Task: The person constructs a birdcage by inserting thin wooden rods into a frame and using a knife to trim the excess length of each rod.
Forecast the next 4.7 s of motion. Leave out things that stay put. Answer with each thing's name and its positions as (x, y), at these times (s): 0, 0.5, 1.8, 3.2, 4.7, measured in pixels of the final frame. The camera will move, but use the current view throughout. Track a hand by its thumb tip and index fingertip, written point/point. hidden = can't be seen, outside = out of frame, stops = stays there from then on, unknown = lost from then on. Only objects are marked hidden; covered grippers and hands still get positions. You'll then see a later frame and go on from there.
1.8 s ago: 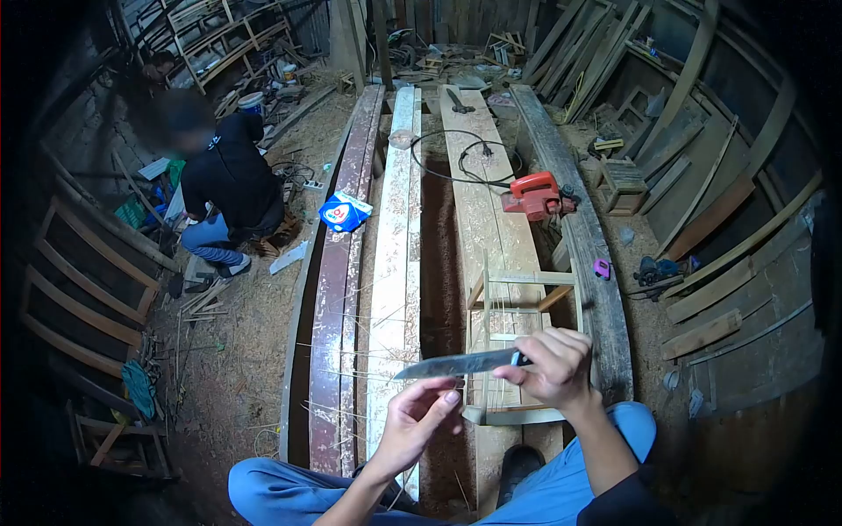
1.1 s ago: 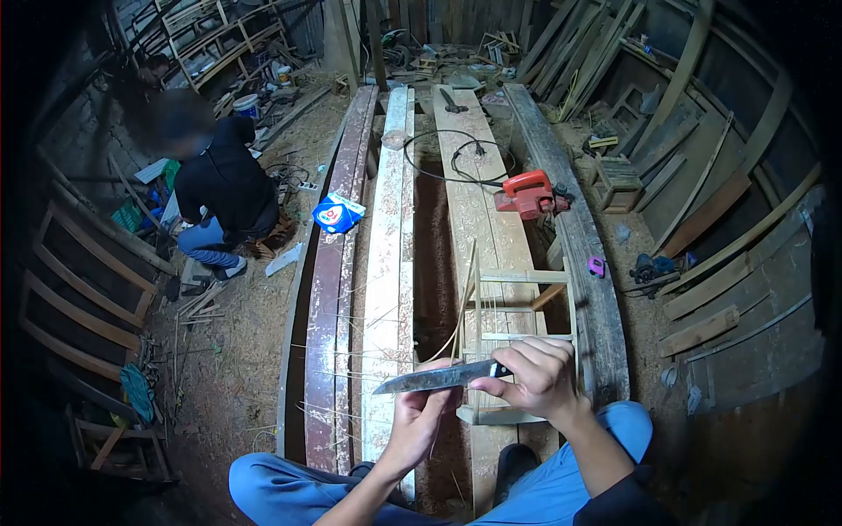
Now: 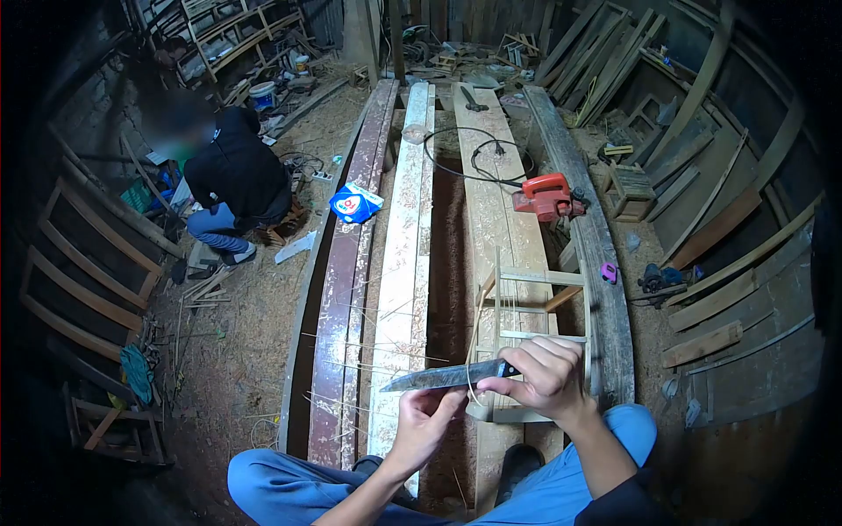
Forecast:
black-handled knife: (466, 375) (459, 376) (456, 385) (469, 375) (486, 343)
left hand: (456, 386)/(464, 381) (451, 383)/(459, 384) (456, 390)/(462, 363) (457, 397)/(462, 386) (453, 378)/(463, 366)
right hand: (479, 381)/(510, 358) (473, 384)/(504, 356) (469, 391)/(499, 367) (484, 386)/(515, 355) (493, 353)/(521, 341)

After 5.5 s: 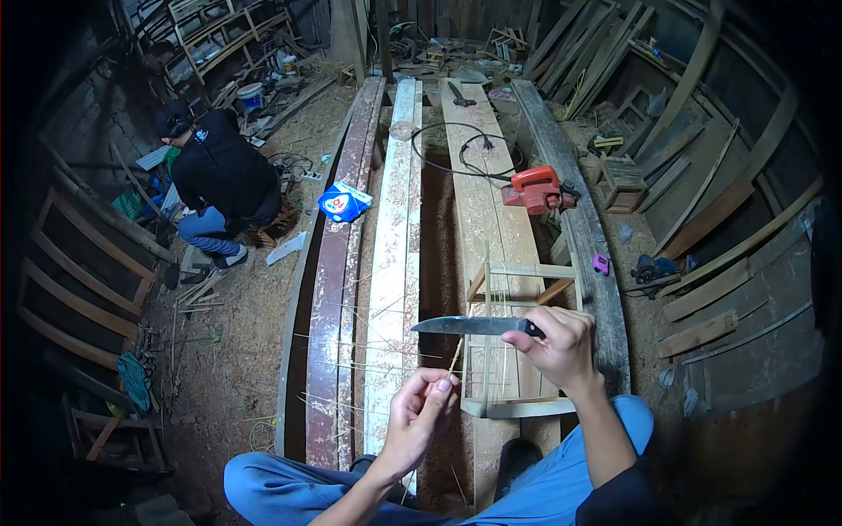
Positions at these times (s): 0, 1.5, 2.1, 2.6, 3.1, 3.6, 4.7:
black-handled knife: (493, 326) (507, 319) (499, 333) (447, 383) (438, 406) (454, 407) (450, 403)
thin wooden rod: (451, 367) (441, 365) (425, 362) (441, 371) (458, 384) (467, 388) (471, 378)
left hand: (450, 381)/(457, 381) (436, 380)/(444, 380) (419, 378)/(432, 365) (438, 392)/(442, 380) (453, 409)/(448, 390) (462, 411)/(455, 394) (462, 409)/(461, 387)
right hand: (498, 339)/(535, 333) (511, 331)/(559, 322) (506, 346)/(552, 339) (458, 390)/(506, 377) (449, 413)/(495, 389) (468, 414)/(517, 385) (467, 410)/(513, 385)

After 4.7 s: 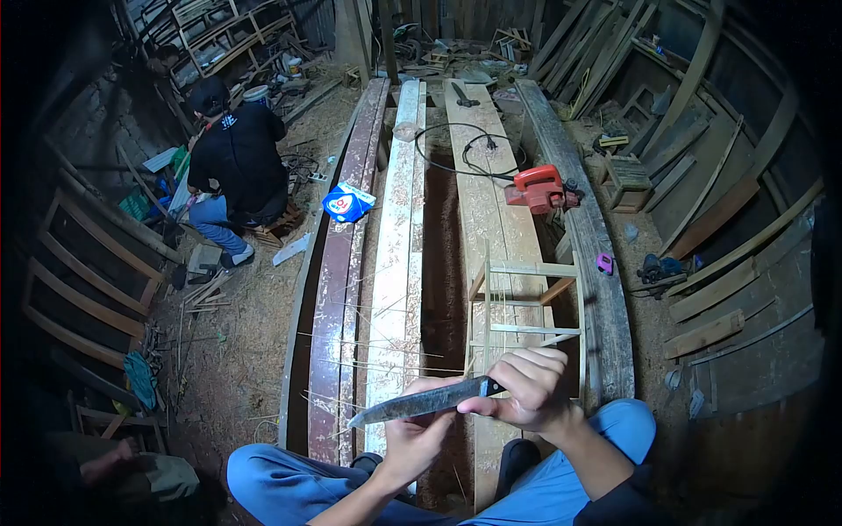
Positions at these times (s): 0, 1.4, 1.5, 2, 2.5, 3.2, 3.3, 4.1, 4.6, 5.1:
black-handled knife: (441, 398) (446, 393) (463, 373) (441, 387) (448, 383) (475, 359) (446, 383) (506, 304) (476, 356) (469, 353)
thin wooden rod: (464, 375) (462, 374) (453, 376) (451, 368) (457, 367) (436, 375) (446, 368) (459, 383) (455, 376) (447, 367)
left hand: (455, 406)/(454, 383) (451, 399)/(458, 378) (447, 395)/(456, 381) (443, 394)/(446, 358) (445, 389)/(451, 360) (430, 386)/(437, 355) (435, 390)/(442, 358) (443, 395)/(455, 365) (449, 390)/(458, 361) (440, 383)/(450, 365)
right hand: (458, 406)/(506, 382) (461, 397)/(508, 375) (476, 384)/(520, 362) (452, 396)/(502, 382) (462, 389)/(511, 371) (486, 373)/(530, 358) (459, 389)/(507, 371) (517, 325)/(557, 331) (486, 369)/(536, 359) (478, 369)/(520, 362)

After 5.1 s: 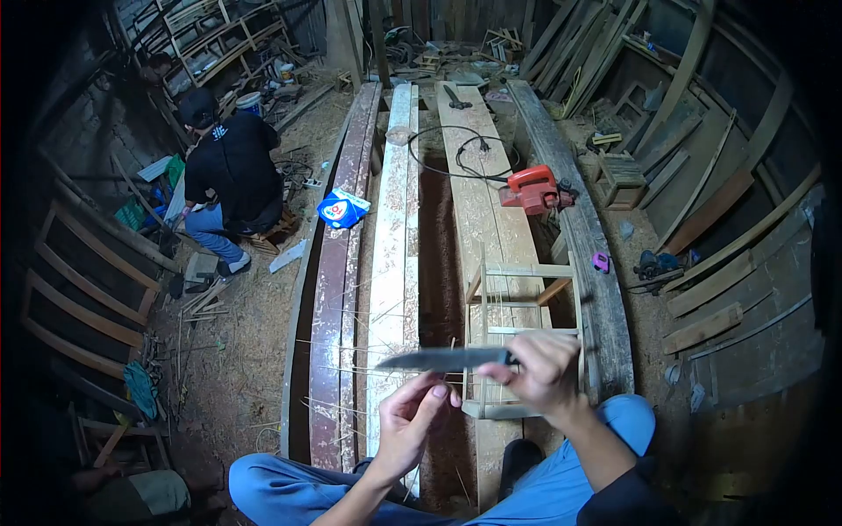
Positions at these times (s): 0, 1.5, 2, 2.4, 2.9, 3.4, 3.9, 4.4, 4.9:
black-handled knife: (466, 358) (468, 357) (433, 397) (444, 399) (447, 397) (472, 356) (473, 351) (462, 383) (457, 378)
thin wooden rod: (445, 372) (453, 378) (443, 374) (453, 375) (448, 375) (443, 380) (442, 383) (450, 393) (450, 386)
left hand: (438, 388)/(448, 370) (444, 391)/(450, 376) (434, 399)/(434, 368) (442, 405)/(444, 377) (436, 403)/(438, 370) (437, 393)/(446, 366) (432, 397)/(444, 372) (449, 404)/(455, 369) (438, 400)/(450, 370)
right hand: (475, 373)/(517, 365) (476, 368)/(519, 361) (443, 405)/(488, 388) (454, 404)/(498, 380) (458, 407)/(499, 380) (476, 371)/(520, 356) (477, 367)/(519, 359) (475, 397)/(517, 376) (468, 388)/(513, 373)

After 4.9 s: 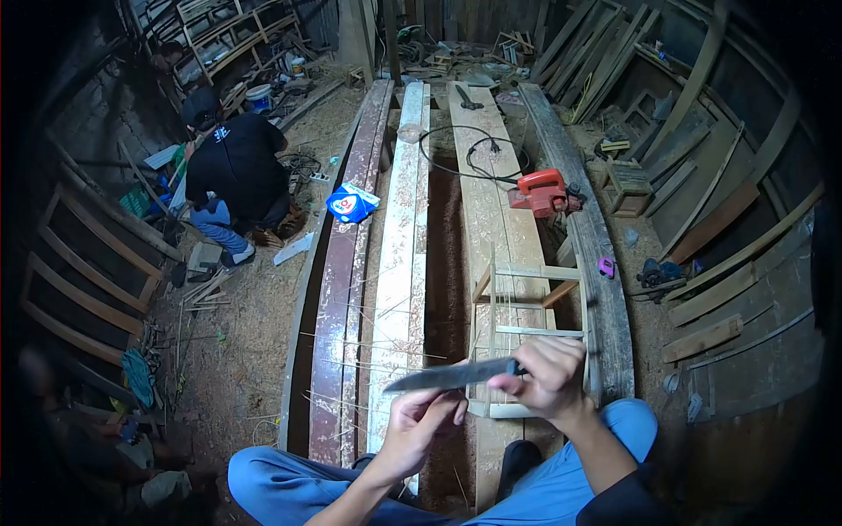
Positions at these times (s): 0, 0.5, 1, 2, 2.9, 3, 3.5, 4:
black-handled knife: (471, 373) (470, 372) (468, 371) (464, 368) (454, 391) (458, 385) (493, 346) (451, 383)
thin wooden rod: (463, 381) (463, 382) (464, 378) (461, 367) (473, 367) (470, 364) (470, 375) (462, 368)
right hand: (482, 383)/(525, 370) (480, 382)/(523, 370) (478, 384)/(521, 369) (473, 378)/(514, 365) (468, 400)/(506, 381) (468, 397)/(507, 378) (496, 360)/(535, 356) (465, 389)/(508, 376)

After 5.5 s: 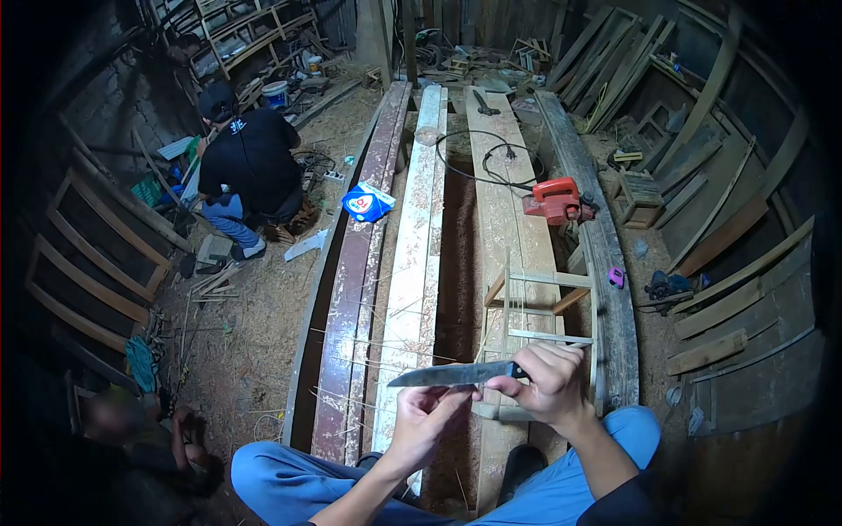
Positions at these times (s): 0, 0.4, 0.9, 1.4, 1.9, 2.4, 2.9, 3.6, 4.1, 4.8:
black-handled knife: (474, 373) (463, 395) (467, 397) (486, 371) (499, 357) (471, 382) (547, 301) (485, 367) (509, 357) (491, 354)
left hand: (462, 392)/(467, 374) (466, 406)/(473, 378) (473, 410)/(476, 377) (471, 391)/(481, 372) (459, 384)/(466, 356) (467, 390)/(474, 360) (464, 383)/(465, 351) (471, 392)/(482, 387) (466, 386)/(473, 360) (472, 383)/(481, 361)
right hand: (482, 382)/(528, 373) (476, 401)/(521, 383) (479, 403)/(521, 380) (499, 382)/(541, 363) (508, 371)/(544, 359) (481, 389)/(529, 376) (561, 315)/(578, 325) (497, 373)/(542, 361) (525, 376)/(551, 361) (501, 365)/(538, 361)

